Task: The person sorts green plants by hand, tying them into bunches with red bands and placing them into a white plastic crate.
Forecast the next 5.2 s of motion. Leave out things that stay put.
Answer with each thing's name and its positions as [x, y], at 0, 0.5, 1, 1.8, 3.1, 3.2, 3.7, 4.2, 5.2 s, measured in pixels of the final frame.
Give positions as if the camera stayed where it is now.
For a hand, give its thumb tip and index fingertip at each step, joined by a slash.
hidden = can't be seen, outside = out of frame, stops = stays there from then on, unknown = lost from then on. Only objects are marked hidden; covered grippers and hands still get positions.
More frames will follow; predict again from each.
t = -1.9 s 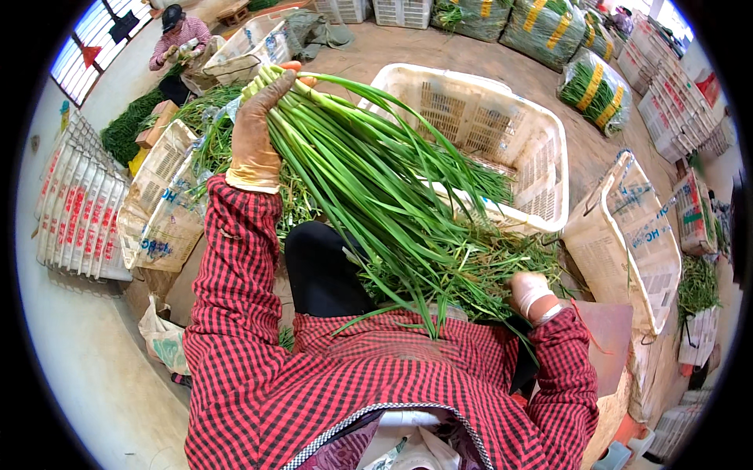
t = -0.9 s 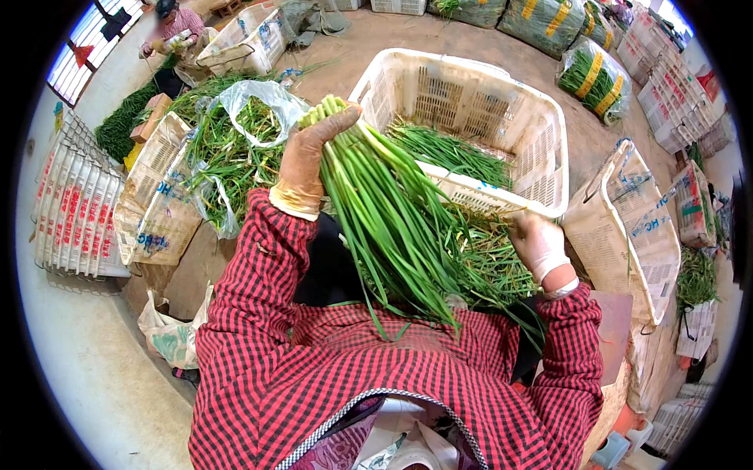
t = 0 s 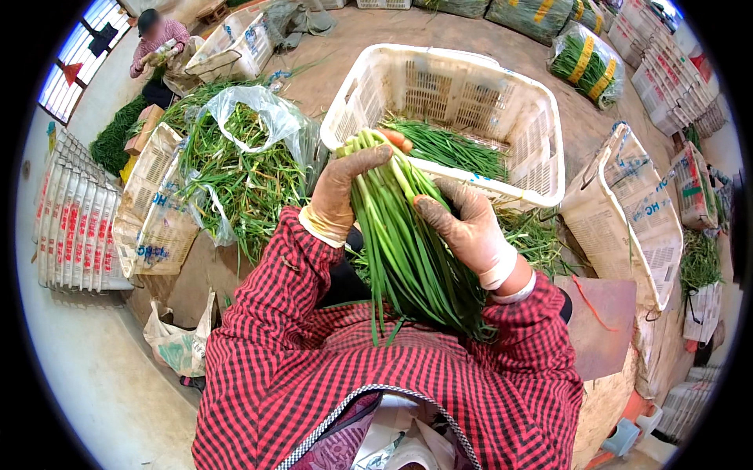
bunch of trimmed green garlic chives: [406, 229] [392, 230] [386, 228] [376, 229] [415, 272] [413, 274] [410, 276] [424, 276] [415, 266]
left hand: [384, 148]/[398, 136] [391, 159]/[398, 141] [300, 154]/[302, 138] [335, 176]/[326, 157] [378, 212]/[402, 173] [381, 212]/[405, 175] [389, 203]/[398, 182] [380, 209]/[388, 192] [376, 181]/[382, 176]
right hand: [420, 204]/[414, 176] [402, 229]/[414, 203] [489, 213]/[491, 194] [392, 211]/[401, 213] [429, 242]/[419, 251] [426, 250]/[418, 258] [424, 265]/[412, 237] [471, 239]/[468, 241] [468, 314]/[470, 307]

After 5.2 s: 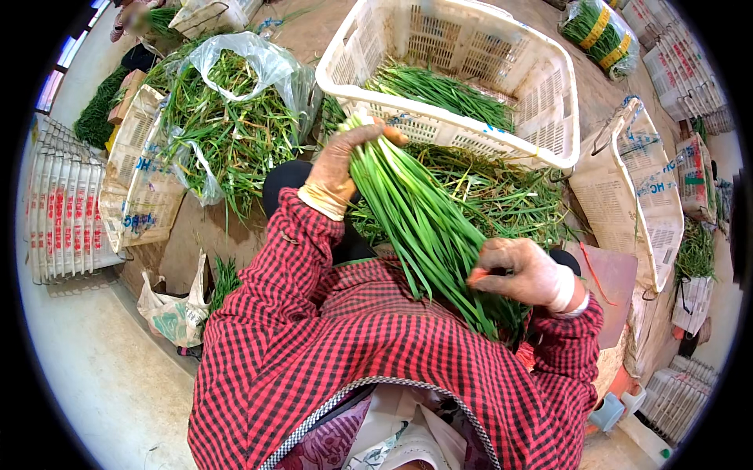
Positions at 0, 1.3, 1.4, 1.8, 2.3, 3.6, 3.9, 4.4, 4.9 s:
bunch of trimmed green garlic chives: [421, 223] [505, 38] [486, 54] [452, 163] [465, 184] [466, 181] [451, 179] [458, 180] [465, 186]
left hand: [381, 127]/[387, 122] [540, 213]/[547, 212] [525, 216]/[530, 219] [466, 287]/[466, 285] [461, 291]/[461, 290] [456, 297]/[456, 294] stops
right hand: [478, 279]/[480, 272] [507, 204]/[513, 181] [508, 206]/[513, 184] [472, 176]/[470, 167] [530, 192]/[529, 186] [612, 227]/[618, 222] [475, 213]/[468, 195] [476, 209]/[481, 202] [564, 180]/[568, 173]

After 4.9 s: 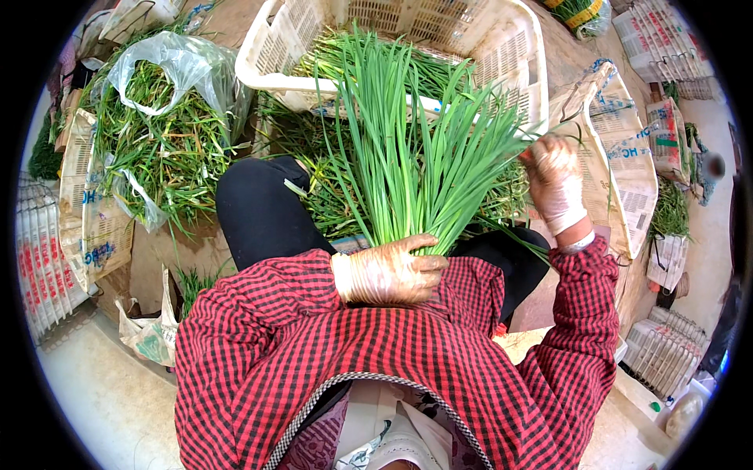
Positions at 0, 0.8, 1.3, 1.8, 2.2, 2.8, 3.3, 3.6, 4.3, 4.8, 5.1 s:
bunch of trimmed green garlic chives: [414, 170] [410, 167] [392, 152] [401, 167] [405, 172] [403, 145] [410, 166] [411, 166] [309, 129] [626, 201] [696, 314]
right hand: [529, 156]/[533, 150] [470, 187]/[473, 182] [405, 225]/[399, 209] [439, 198]/[433, 181] [460, 165]/[463, 156] [404, 228]/[398, 195] [487, 146]/[483, 128] [451, 164]/[455, 147] [543, 119]/[540, 109] [430, 196]/[668, 87] unknown

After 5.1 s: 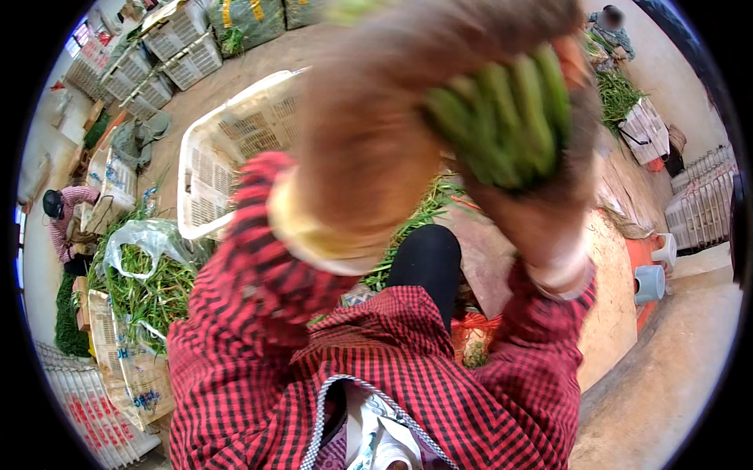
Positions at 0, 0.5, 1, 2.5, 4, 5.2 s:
bunch of trimmed green garlic chives: [500, 123] [513, 262] [515, 257] hidden [465, 243] [465, 243]
bunch of untrimmed green garlic chives: [232, 198] [232, 198] [232, 198] [255, 206] [213, 275] [210, 278]
left hand: [519, 59]/outside [498, 232]/[499, 198] [466, 241]/[473, 229] [205, 208]/[204, 203] [364, 223]/[389, 214] [366, 241]/[425, 246]
right hand: [467, 138]/[555, 31] [510, 214]/[528, 197] [500, 219]/[527, 194] [264, 203]/[264, 190] [439, 222]/[418, 192] [418, 199]/[408, 180]

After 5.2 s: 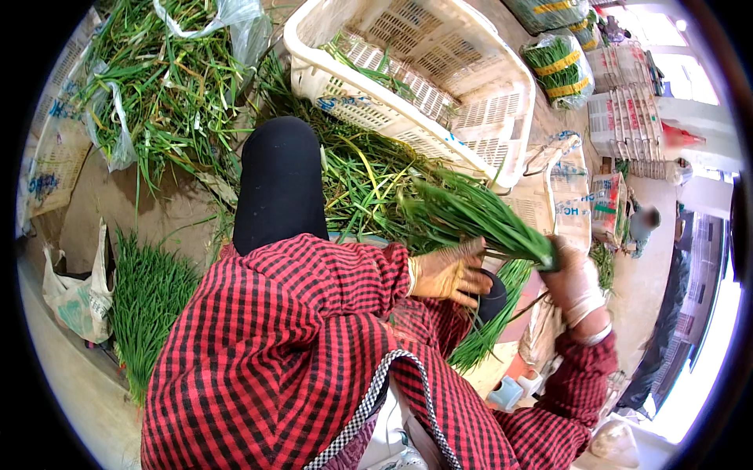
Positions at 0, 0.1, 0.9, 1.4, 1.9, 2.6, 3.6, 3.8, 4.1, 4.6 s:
bunch of untrimmed green garlic chives: [488, 221] [465, 244] [396, 201] [364, 229] [332, 197] [346, 203] [339, 207] [346, 213] [319, 214] [338, 213]
left hand: [479, 240]/[486, 268] [472, 226]/[486, 253] [313, 283]/[341, 252] [292, 329]/[325, 278] [292, 303]/[310, 274] [294, 311]/[316, 273] [279, 312]/[301, 285] [287, 311]/[309, 280] [262, 314]/[284, 285] [281, 318]/[300, 273]
right hand: [540, 258]/[547, 242] [486, 303]/[493, 266] [523, 185]/[502, 153] [510, 168]/[495, 168] [460, 194]/[452, 188] [408, 192]/[405, 202] [411, 220]/[404, 205] [421, 216]/[417, 205] [484, 200]/[483, 199] [404, 198]/[388, 184]

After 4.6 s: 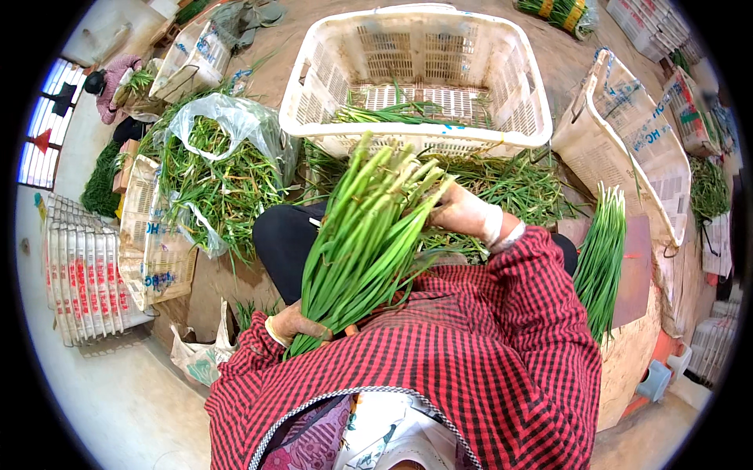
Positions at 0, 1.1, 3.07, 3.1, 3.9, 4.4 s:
bunch of untrimmed green garlic chives: [359, 241] [370, 229] [337, 230] [338, 233] [325, 252] [339, 255]
left hand: [330, 334]/[352, 298] [337, 317]/[346, 281] [295, 270]/[307, 226] [296, 270]/[309, 227] [283, 273]/[300, 234] [286, 276]/[293, 247]
right hand: [410, 208]/[398, 202] [537, 161]/[527, 164] [403, 207]/[421, 191] [393, 209]/[412, 197] [362, 261]/[342, 215] [402, 265]/[398, 256]

